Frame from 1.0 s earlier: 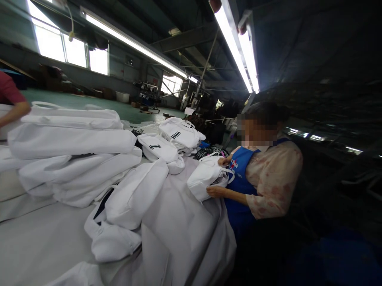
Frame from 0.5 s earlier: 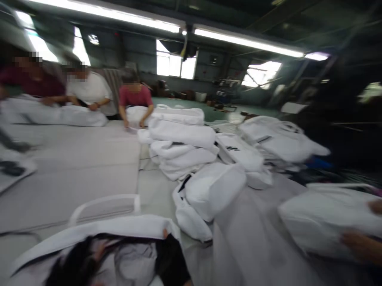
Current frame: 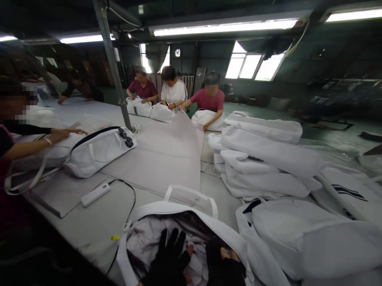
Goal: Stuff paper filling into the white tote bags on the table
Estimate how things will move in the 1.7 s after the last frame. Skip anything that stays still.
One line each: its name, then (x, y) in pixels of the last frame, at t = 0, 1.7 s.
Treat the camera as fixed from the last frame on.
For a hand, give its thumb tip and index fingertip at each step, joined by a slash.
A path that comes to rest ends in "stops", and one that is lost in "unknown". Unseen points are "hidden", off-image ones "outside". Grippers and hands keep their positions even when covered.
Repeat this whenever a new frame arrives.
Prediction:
white tote bag: (182, 246) (166, 234)
crumpled paper filling: (176, 250) (172, 237)
left hand: (189, 278)/(194, 247) (140, 207)/(149, 212)
right hand: (208, 256)/(205, 243) (149, 197)/(147, 204)

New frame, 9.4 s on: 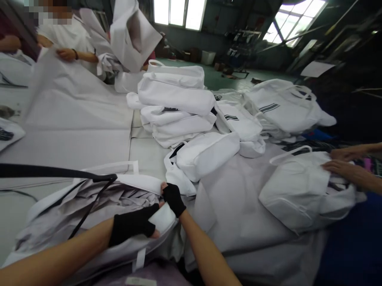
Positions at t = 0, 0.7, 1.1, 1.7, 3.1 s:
white tote bag: (101, 222) (96, 226) (92, 224) (100, 209) (84, 214)
crumpled paper filling: (101, 213) (99, 217) (89, 221) (100, 211) (97, 213)
left hand: (159, 227)/(167, 203) (141, 179)/(142, 184) (141, 179)/(144, 186) (119, 219)/(122, 197) (59, 250)/(68, 203)
right hand: (164, 183)/(163, 193) (156, 193)/(162, 179) (150, 188)/(147, 174) (123, 176)/(119, 169) unknown

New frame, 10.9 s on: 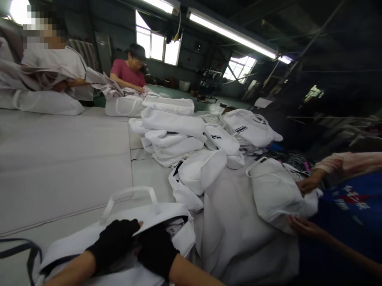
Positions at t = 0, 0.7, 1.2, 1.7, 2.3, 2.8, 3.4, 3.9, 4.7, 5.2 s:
white tote bag: (122, 246) (130, 235) (130, 233) (137, 225) (139, 222) (133, 229) (132, 232) (123, 237) (125, 237) (113, 247)
crumpled paper filling: (137, 250) (154, 246) (155, 240) (161, 233) (167, 232) (158, 236) (154, 240) (123, 241) (92, 234) hidden
left hand: (133, 230)/(140, 219) (127, 252)/(139, 243) (129, 236)/(135, 223) (152, 211)/(162, 207) (149, 220)/(161, 218) (144, 215)/(158, 206) (155, 255)/(158, 224) (151, 238)/(149, 234) (143, 222)/(150, 213) unknown
right hand: (138, 248)/(135, 241) (192, 220)/(192, 222) (187, 217)/(187, 202) (188, 214)/(183, 202) (188, 210)/(186, 200) (189, 213)/(189, 211) (190, 213)/(188, 212) (191, 215)/(186, 206) (165, 214)/(159, 206) (162, 217)/(164, 212)

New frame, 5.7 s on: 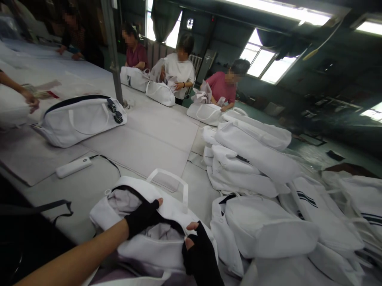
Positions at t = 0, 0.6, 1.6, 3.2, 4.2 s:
white tote bag: (149, 230) (149, 231) (142, 228) (136, 203) (129, 202)
right hand: (188, 235)/(191, 229) (196, 240)/(198, 235) (174, 237)/(178, 229) unknown

